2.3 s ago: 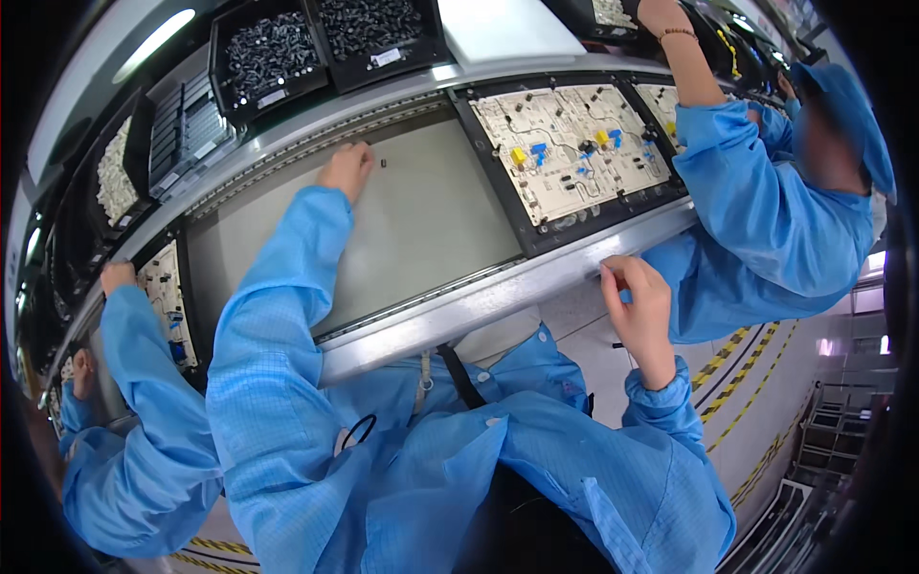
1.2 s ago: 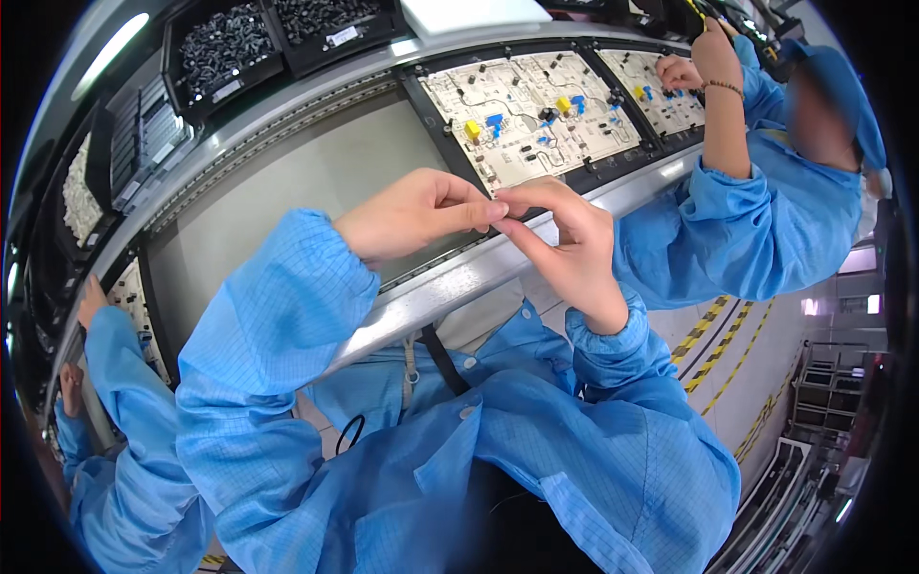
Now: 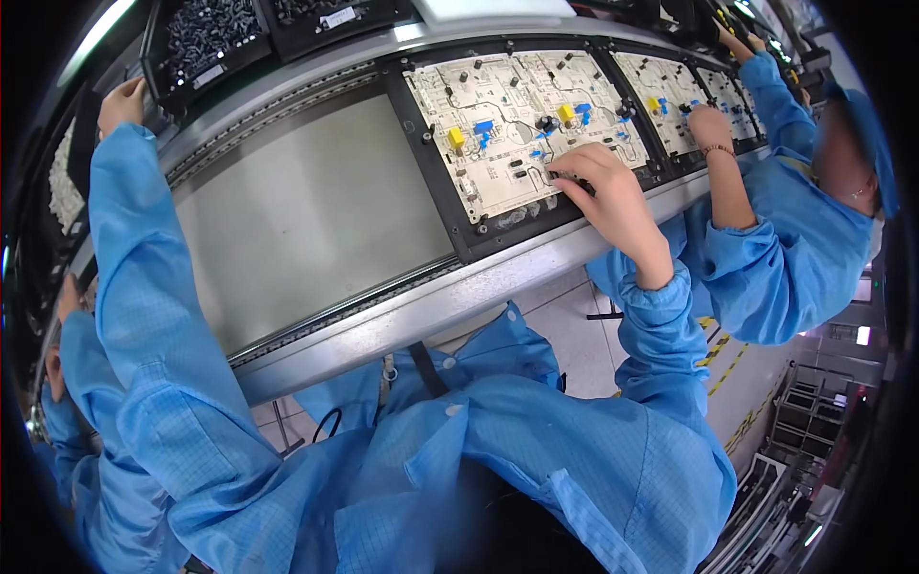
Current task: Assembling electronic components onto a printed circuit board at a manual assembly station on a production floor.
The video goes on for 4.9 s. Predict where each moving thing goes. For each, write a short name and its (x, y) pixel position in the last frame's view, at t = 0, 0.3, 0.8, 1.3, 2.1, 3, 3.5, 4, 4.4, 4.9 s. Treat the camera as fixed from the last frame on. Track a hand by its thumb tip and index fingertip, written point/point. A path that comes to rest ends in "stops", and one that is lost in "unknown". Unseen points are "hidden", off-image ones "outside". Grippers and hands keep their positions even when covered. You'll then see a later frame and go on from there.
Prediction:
small black capacitor: (553, 175) (547, 171) (529, 185) stops
black rectangular chip: hidden hidden (409, 88) (427, 84) (427, 99) (414, 100) stops
left hand: (139, 81)/(135, 80) (128, 52)/(130, 43) (404, 89)/(399, 83) (421, 83)/(420, 77) (421, 100)/(417, 92) (267, 13)/(255, 13) (246, 29)/(232, 30) (261, 15)/(257, 13) (270, 9)/(254, 16) (262, 12)/(253, 3)
right hand: (562, 184)/(556, 167) (558, 179)/(553, 163) outside outside (461, 19)/(464, 9) (489, 76)/(491, 71) (487, 81)/(489, 74) outside outside outside

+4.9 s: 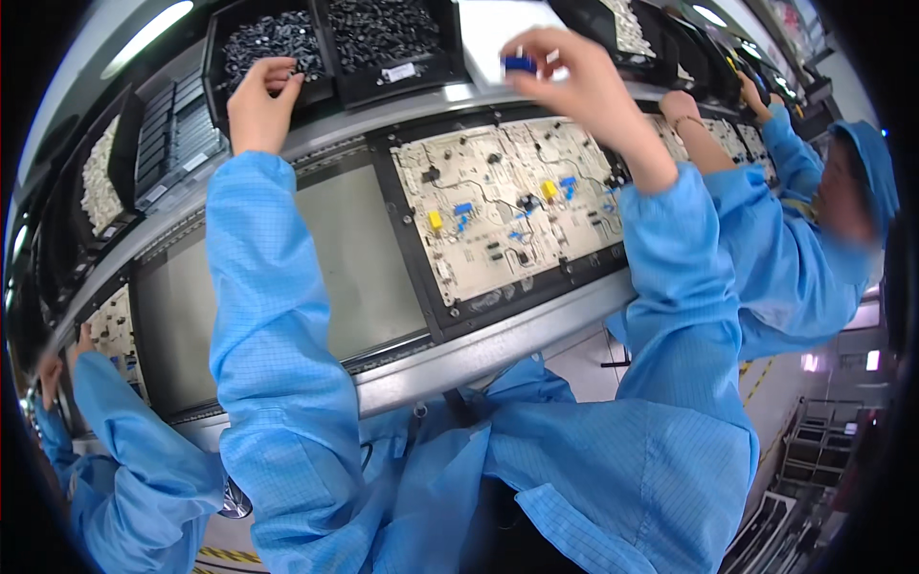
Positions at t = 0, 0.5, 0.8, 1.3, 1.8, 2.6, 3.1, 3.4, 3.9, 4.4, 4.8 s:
small dark cylindrical capacitor: (297, 72) (303, 132) (325, 205) (339, 213) (347, 209) (364, 223) (348, 205) (400, 187) (604, 221) (591, 213) (588, 222)
blue and black transformer: (520, 65) (553, 230) (558, 216) (538, 245) (534, 247) (535, 255) stops
blue and black transformer: hidden hidden hidden hidden hidden hidden hidden hidden (589, 69) (586, 76) (614, 78)
left hand: (297, 74)/(289, 63) (305, 145)/(306, 126) (330, 221)/(329, 200) (341, 232)/(339, 213) (352, 227)/(347, 210) (361, 235)/(358, 216) (354, 209)/(348, 190) (402, 207)/(394, 186) (625, 237)/(623, 219) (618, 227)/(610, 212) (610, 226)/(605, 224)
right hand: (509, 79)/(510, 53) (554, 252)/(543, 230) (552, 247)/(542, 220) (543, 269)/(529, 237) (539, 270)/(526, 241) outside outside outside (589, 71)/(593, 68) (583, 78)/(587, 70) (603, 91)/(612, 70)

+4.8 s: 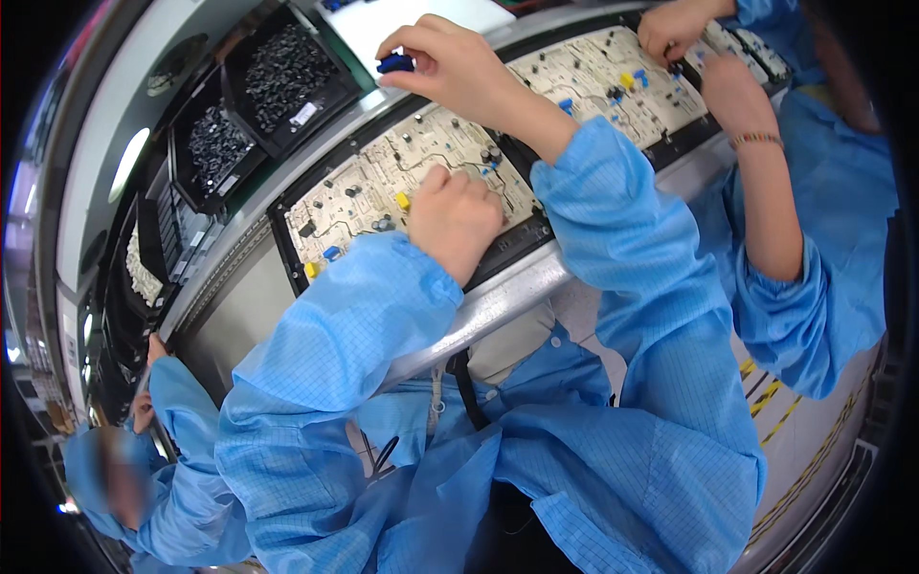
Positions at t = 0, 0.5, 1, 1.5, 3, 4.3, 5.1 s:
small dark cylindrical capacitor: (456, 220) (399, 256) (334, 300) stops
blue and black transformer: (395, 63) (310, 105) (286, 115) (274, 199) (348, 291) (376, 263) (378, 261)
left hand: (487, 214)/(483, 213) (478, 250)/(461, 228) (159, 238)/(148, 232) (177, 233)/(168, 228) (161, 210)/(157, 208) (166, 192)/(166, 175) (292, 175)/(295, 161)
right hand: (387, 87)/(388, 57) (361, 115)/(347, 60) (361, 101)/(352, 67) (343, 153)/(343, 150) (427, 271)/(411, 252) (449, 244)/(417, 220) (448, 245)/(417, 221)

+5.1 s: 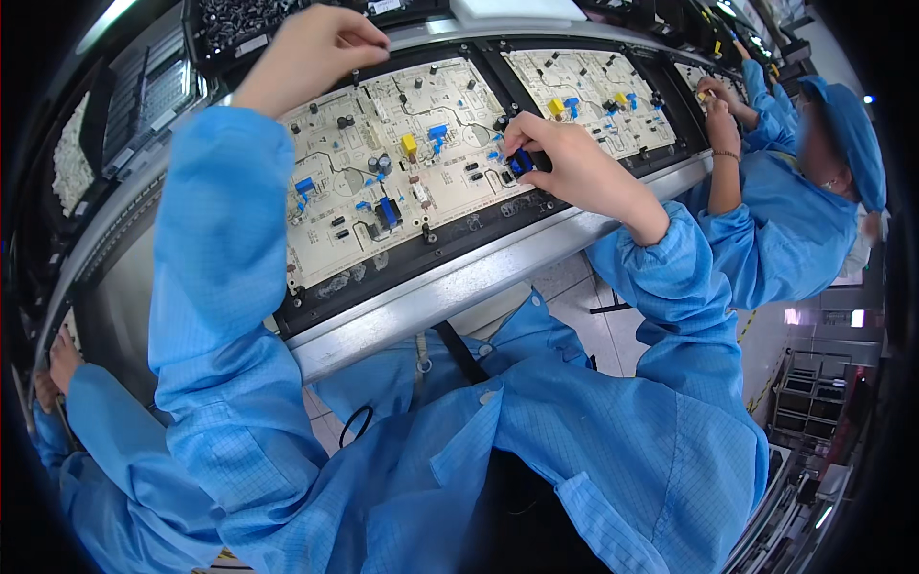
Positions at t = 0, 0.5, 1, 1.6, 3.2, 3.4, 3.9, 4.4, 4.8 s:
black rectangular chip: (386, 47) (404, 93) (411, 90) (379, 108) stops
small black capacitor: hidden hidden hidden hidden (453, 91) (448, 91) (444, 83) (439, 78) (447, 92)
small dark cylindrical capacitor: hidden hidden hidden hidden hidden (86, 128) (150, 127) (193, 115) (299, 114)
left hand: (371, 53)/(374, 42) (394, 98)/(393, 89) (398, 106)/(398, 98) outside (124, 35)/(137, 34) (67, 137)/(84, 111) (135, 147)/(138, 119) (183, 135)/(186, 106) (287, 141)/(288, 111)
right hand: (524, 179)/(510, 146) (509, 127)/(492, 79) outside outside (442, 95)/(436, 89) (439, 95)/(426, 89) (437, 90)/(423, 81) (432, 94)/(427, 85) outside

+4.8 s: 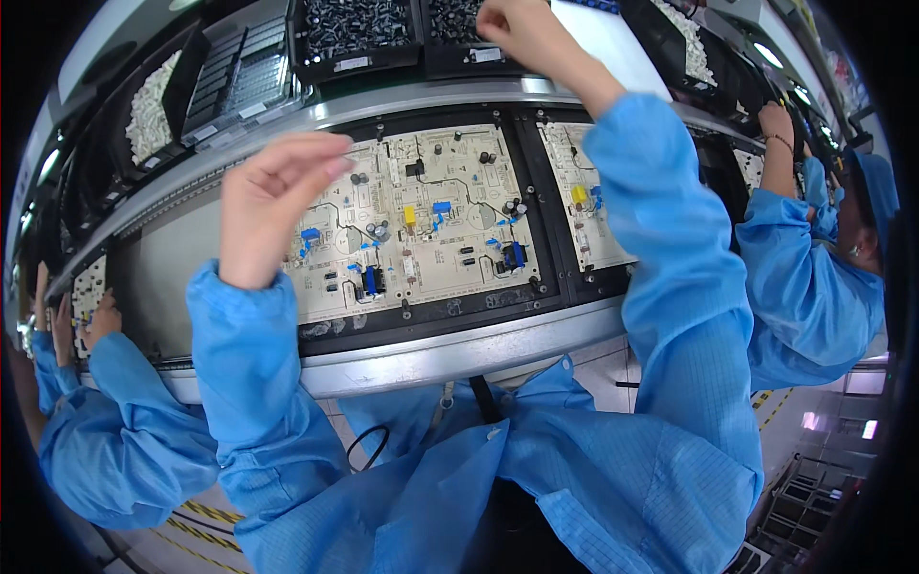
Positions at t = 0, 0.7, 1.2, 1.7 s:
small dark cylindrical capacitor: (349, 152) (574, 226) (595, 239) (596, 229)
left hand: (335, 174)/(340, 147) (566, 236)/(576, 226) (590, 246)/(594, 235) (587, 235)/(597, 225)
right hand: (473, 36)/(475, 30) (450, 22)/(458, 21) (455, 24)/(457, 18) (543, 47)/(551, 37)

